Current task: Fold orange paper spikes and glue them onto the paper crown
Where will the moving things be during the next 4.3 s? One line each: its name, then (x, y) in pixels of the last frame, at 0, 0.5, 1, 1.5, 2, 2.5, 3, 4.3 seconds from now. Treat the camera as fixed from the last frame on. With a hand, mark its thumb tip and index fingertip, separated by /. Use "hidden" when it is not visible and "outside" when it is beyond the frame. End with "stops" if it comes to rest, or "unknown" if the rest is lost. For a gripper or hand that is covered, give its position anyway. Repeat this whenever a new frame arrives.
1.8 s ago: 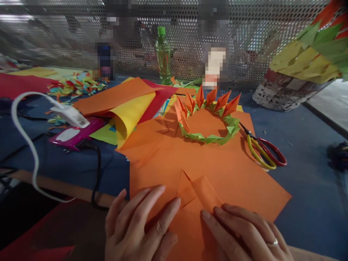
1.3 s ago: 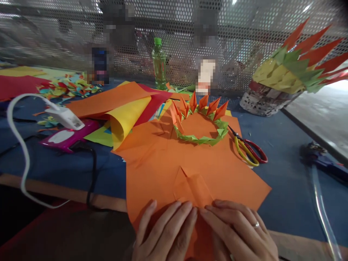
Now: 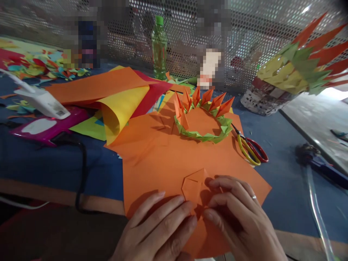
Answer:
left hand: (187, 253)/(195, 221) (181, 246)/(194, 222) (183, 257)/(193, 221) (192, 244)/(199, 219) (185, 233)/(197, 220) (195, 249)/(198, 218) (194, 248)/(200, 218) (184, 244)/(193, 215)
right hand: (209, 210)/(212, 208) (203, 202)/(211, 205) (203, 201)/(210, 204) (205, 200)/(211, 204) (213, 198)/(211, 186) (220, 198)/(214, 189) (218, 206)/(208, 201) (209, 213)/(208, 211)

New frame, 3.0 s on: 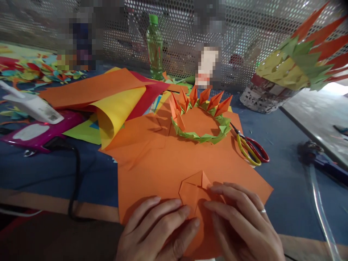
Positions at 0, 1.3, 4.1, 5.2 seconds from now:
small folded orange paper: (196, 196) (198, 200) (199, 196) (203, 199)
left hand: (191, 258)/(198, 223) (180, 254)/(191, 221) (187, 249)/(195, 227) (190, 216)/(205, 187)
right hand: (218, 210)/(207, 205) (208, 218)/(207, 216) (200, 208)/(215, 182) (197, 229)/(193, 216)

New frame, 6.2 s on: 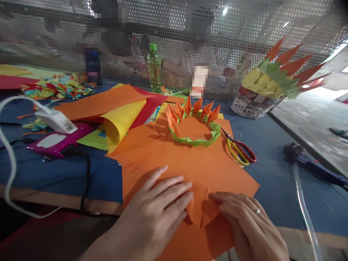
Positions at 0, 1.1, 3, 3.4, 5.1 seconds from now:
small folded orange paper: (202, 205) (194, 196) (196, 203) (195, 202) (196, 197)
left hand: (180, 203)/(195, 195) (171, 217)/(188, 208) unknown
right hand: (232, 213)/(219, 210) (201, 213)/(199, 215) (210, 207)/(208, 198) (217, 207)/(207, 195) unknown

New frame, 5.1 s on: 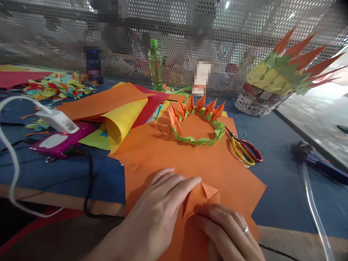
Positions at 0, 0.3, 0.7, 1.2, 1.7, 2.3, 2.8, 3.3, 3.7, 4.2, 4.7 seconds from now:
small folded orange paper: (201, 199) (201, 200) (189, 188) (192, 201) (193, 201) (192, 198) stops
left hand: (175, 195)/(201, 181) (183, 195)/(207, 200) (173, 196)/(184, 189) (180, 211)/(193, 211) (187, 216)/(197, 216) (187, 207)/(190, 212) (187, 205)/(191, 208) stops

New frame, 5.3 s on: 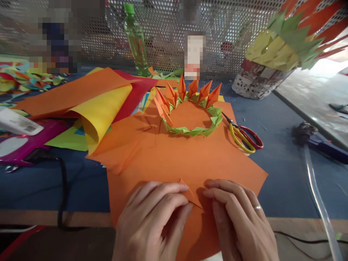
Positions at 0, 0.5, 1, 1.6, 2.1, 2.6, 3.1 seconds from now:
small folded orange paper: (189, 195) (189, 196) (183, 195) (175, 191) (173, 191) (175, 192) (178, 191)
left hand: (181, 204)/(186, 207) (182, 202)/(186, 205) (180, 204)/(186, 207) (169, 199)/(180, 179) (163, 204)/(175, 175) (182, 231)/(194, 207) (186, 233)/(193, 202)
right hand: (216, 204)/(207, 195) (212, 205)/(205, 192) (203, 199)/(201, 177) (204, 202)/(203, 175) (206, 199)/(202, 175) (203, 204)/(203, 177) (206, 203)/(203, 179)

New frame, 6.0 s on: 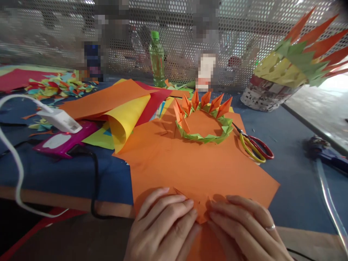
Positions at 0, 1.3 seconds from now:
left hand: (210, 233)/(202, 209) (192, 205)/(194, 210)
right hand: (218, 223)/(213, 216) (217, 210)/(218, 210)

